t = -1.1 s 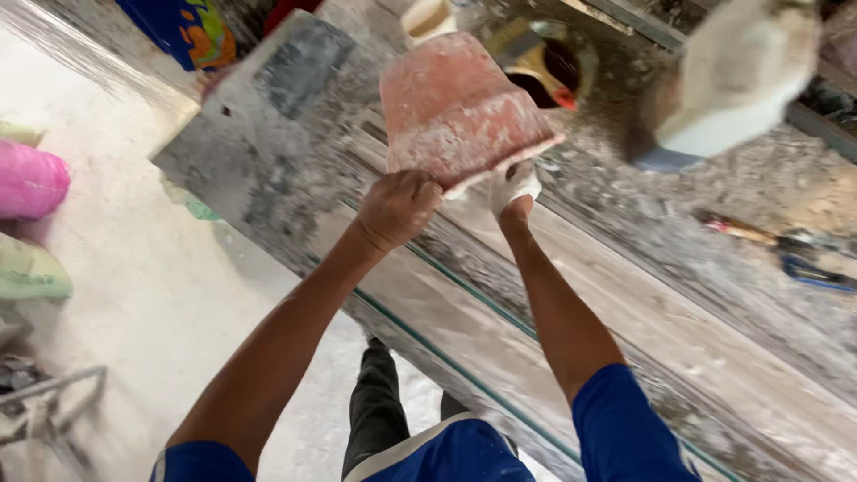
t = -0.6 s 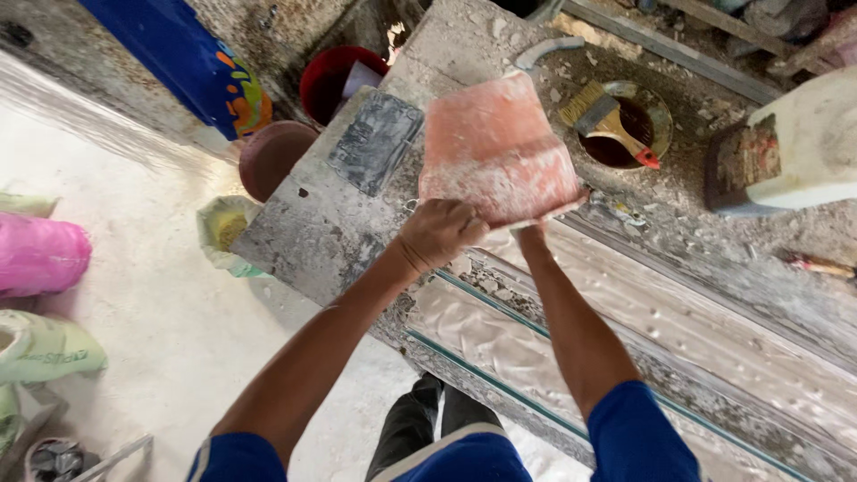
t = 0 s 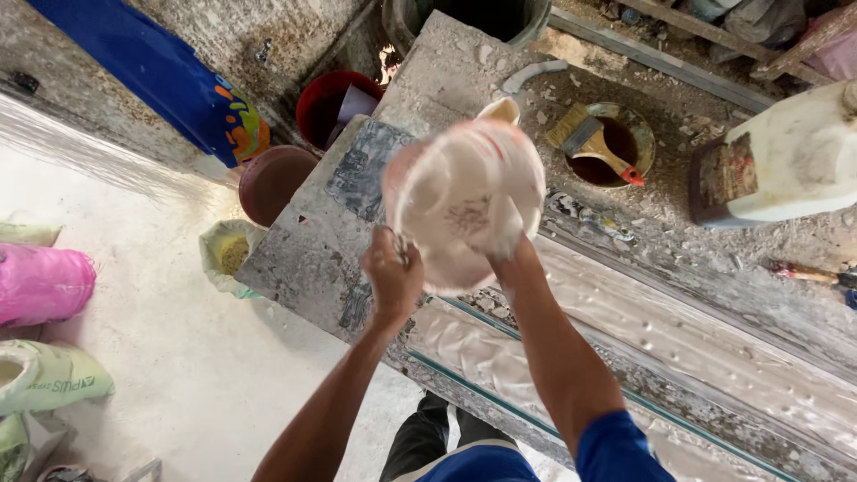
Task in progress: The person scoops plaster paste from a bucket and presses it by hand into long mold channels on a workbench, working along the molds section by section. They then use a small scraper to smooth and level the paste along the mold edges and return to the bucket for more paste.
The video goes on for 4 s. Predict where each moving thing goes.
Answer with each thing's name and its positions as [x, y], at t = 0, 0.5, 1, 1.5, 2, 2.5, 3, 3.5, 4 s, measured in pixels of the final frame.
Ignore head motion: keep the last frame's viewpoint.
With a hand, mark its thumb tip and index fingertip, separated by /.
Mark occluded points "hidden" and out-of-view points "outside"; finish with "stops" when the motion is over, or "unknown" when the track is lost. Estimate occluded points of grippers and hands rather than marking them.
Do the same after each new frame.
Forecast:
pink plastic plaster bucket: [463, 201] [503, 231] [514, 223] [334, 192] [308, 242] [321, 235] [355, 196] [395, 225] [394, 234]
left hand: [411, 242]/[405, 238] [443, 244]/[437, 234] [510, 256]/[514, 253] [306, 252]/[294, 247] [274, 300]/[269, 308] [266, 269]/[256, 271] [291, 215]/[288, 198] [331, 222]/[339, 193] [351, 214]/[356, 194]
right hand: [472, 191]/[463, 187] [466, 193]/[461, 186] [472, 250]/[462, 242] [477, 211]/[474, 205] [452, 182]/[454, 175] [440, 222]/[430, 208] [308, 223]/[306, 208] [336, 208]/[341, 190] [376, 249]/[370, 227]

